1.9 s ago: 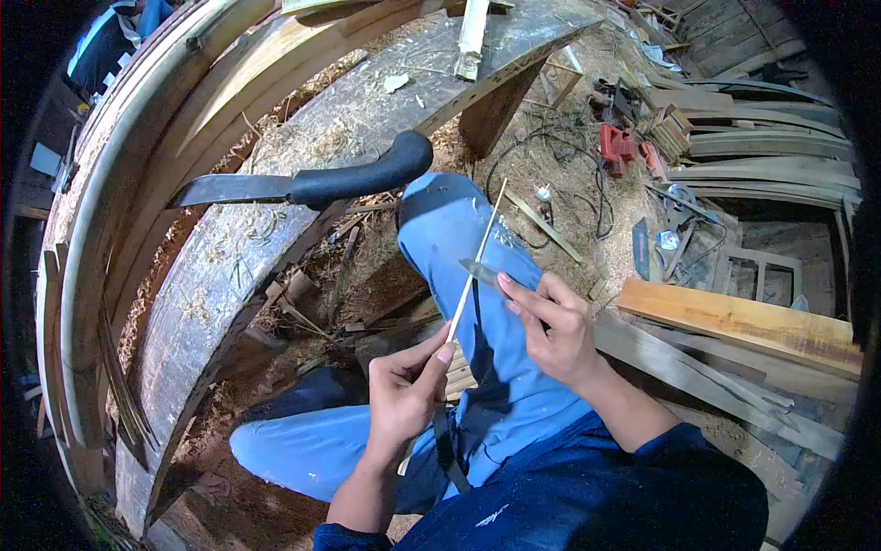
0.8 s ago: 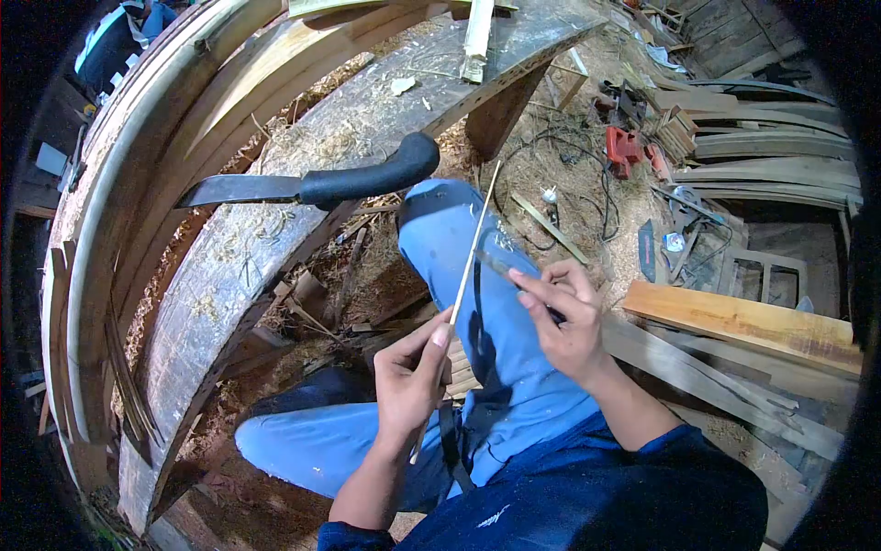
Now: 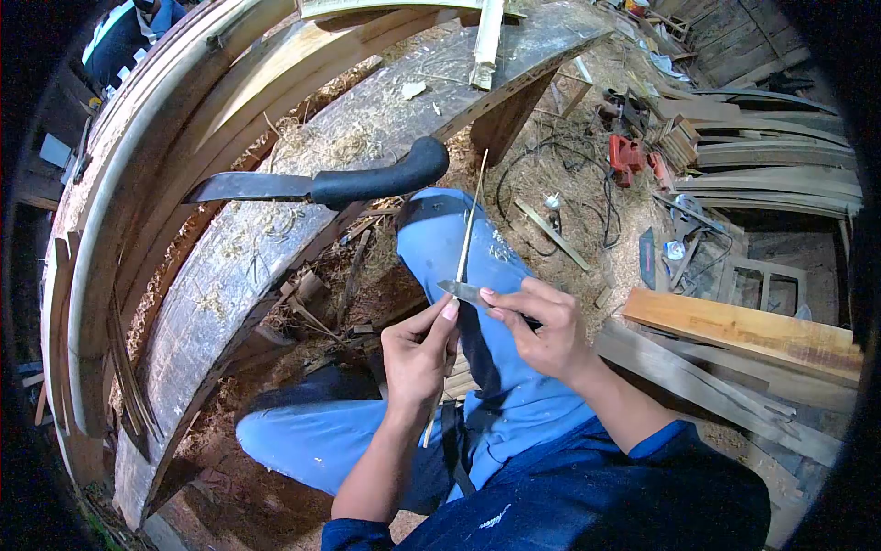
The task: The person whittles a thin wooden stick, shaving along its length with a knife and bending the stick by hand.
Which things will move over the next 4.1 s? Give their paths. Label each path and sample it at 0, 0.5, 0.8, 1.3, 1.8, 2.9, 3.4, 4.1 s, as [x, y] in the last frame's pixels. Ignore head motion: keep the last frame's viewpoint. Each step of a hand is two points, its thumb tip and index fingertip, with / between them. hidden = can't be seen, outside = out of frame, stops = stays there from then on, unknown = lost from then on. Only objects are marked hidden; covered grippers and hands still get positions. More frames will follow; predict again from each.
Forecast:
thin wooden stick: [456, 296] [459, 318] [449, 295] [460, 322] [460, 307] [461, 311] [441, 359] [473, 319]
small carving knife: [493, 304] [515, 268] [487, 306] [519, 265] [511, 281] [515, 288] [537, 260] [522, 289]
left hand: [454, 304]/[457, 294] [452, 334]/[455, 319] [448, 302]/[450, 290] [452, 340]/[456, 326] [455, 315]/[458, 300] [459, 322]/[459, 307] [429, 380]/[433, 368] [475, 328]/[471, 310]
right hand: [500, 312]/[491, 293] [515, 278]/[508, 259] [495, 314]/[485, 297] [518, 276]/[514, 260] [510, 289]/[504, 274] [515, 297]/[512, 280] [535, 265]/[536, 248] [521, 297]/[525, 288]

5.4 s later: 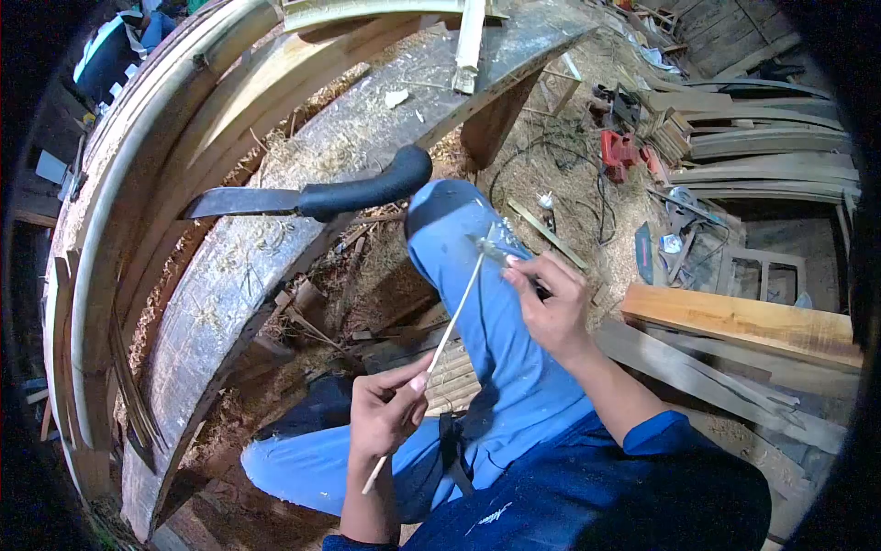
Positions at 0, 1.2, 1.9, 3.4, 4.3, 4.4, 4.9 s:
thin wooden stick: [435, 360] [212, 265] [184, 287] [169, 351] [181, 338] [180, 336] [173, 338]
small carving knife: [516, 267] [258, 137] [231, 144] [215, 223] [222, 219] [225, 218] [206, 231]
left hand: [425, 377]/[431, 356] [230, 301]/[204, 267] [190, 313]/[180, 307] [171, 368]/[169, 385] [184, 361]/[182, 371] [184, 357]/[180, 371] [176, 355]/[173, 361]
right hand: [512, 277]/[516, 269] [222, 132]/[232, 160] [198, 154]/[202, 156] [195, 203]/[202, 234] [195, 211]/[200, 230] [196, 204]/[199, 226] [174, 220]/[182, 236]

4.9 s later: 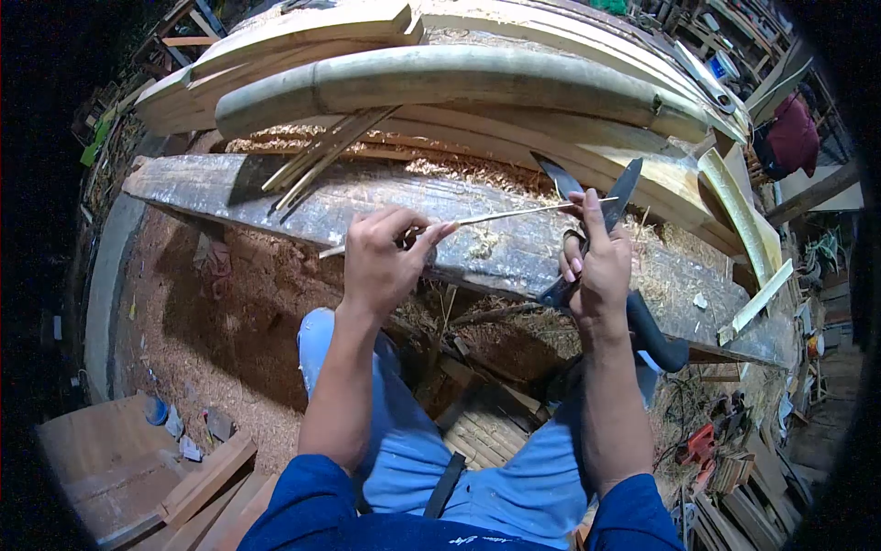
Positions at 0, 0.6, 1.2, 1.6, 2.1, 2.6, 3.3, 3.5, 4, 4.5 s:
thin wooden stick: [467, 222] [374, 223] [337, 228] [343, 223] [292, 238] [273, 353] [282, 390] [284, 390] [287, 387] [309, 380]
small carving knife: [597, 234] [514, 201] [462, 191] [469, 191] [462, 200] [431, 215] [286, 370] [289, 377] [309, 374] [330, 368]
left hand: [442, 227]/[432, 224] [351, 235]/[346, 232] [312, 247]/[307, 235] [299, 247]/[294, 233] [253, 274]/[250, 267] [272, 392]/[279, 389] [290, 423]/[284, 404] [287, 416]/[286, 406] [291, 399]/[289, 387] [313, 391]/[311, 378]
right hand: [598, 197]/[571, 200] [510, 160]/[497, 176] [452, 170]/[446, 183] [459, 180]/[451, 190] [461, 170]/[444, 186] [441, 177]/[409, 183] [296, 375]/[284, 365] [289, 384]/[283, 373] [307, 377]/[308, 369] [326, 374]/[332, 368]

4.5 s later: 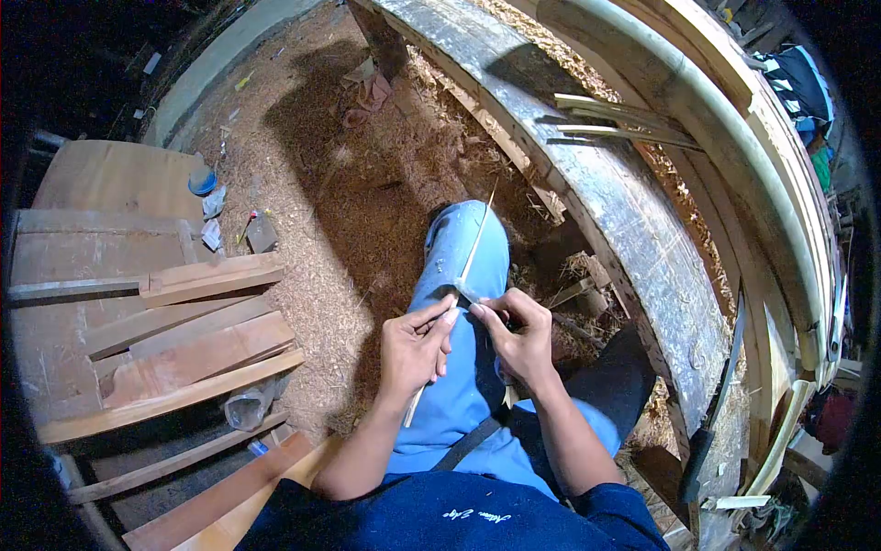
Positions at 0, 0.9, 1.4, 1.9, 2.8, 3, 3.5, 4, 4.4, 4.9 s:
thin wooden stick: [453, 302] [426, 366] [459, 292] [451, 313] [456, 315] [438, 360] [460, 313] [444, 354] [459, 326] [457, 318]
small carving knife: [487, 309] [493, 291] [517, 269] [495, 295] [507, 285] [511, 279] [513, 286] [517, 274] [527, 271] [512, 286]
left hand: [452, 316]/[454, 299] [419, 385]/[426, 367] [459, 300]/[463, 282] [450, 321]/[456, 301] [453, 324]/[459, 305] [431, 377]/[438, 358] [467, 307]/[472, 288] [438, 372]/[444, 349] [459, 334]/[462, 316] [472, 299]/[473, 282]
right hand: [480, 311]/[488, 310] [484, 294]/[494, 291] [514, 279]/[511, 251] [495, 305]/[488, 275] [508, 295]/[502, 267] [511, 292]/[505, 265] [513, 298]/[506, 269] [514, 285]/[513, 254] [525, 277]/[522, 255] [514, 296]/[509, 271]

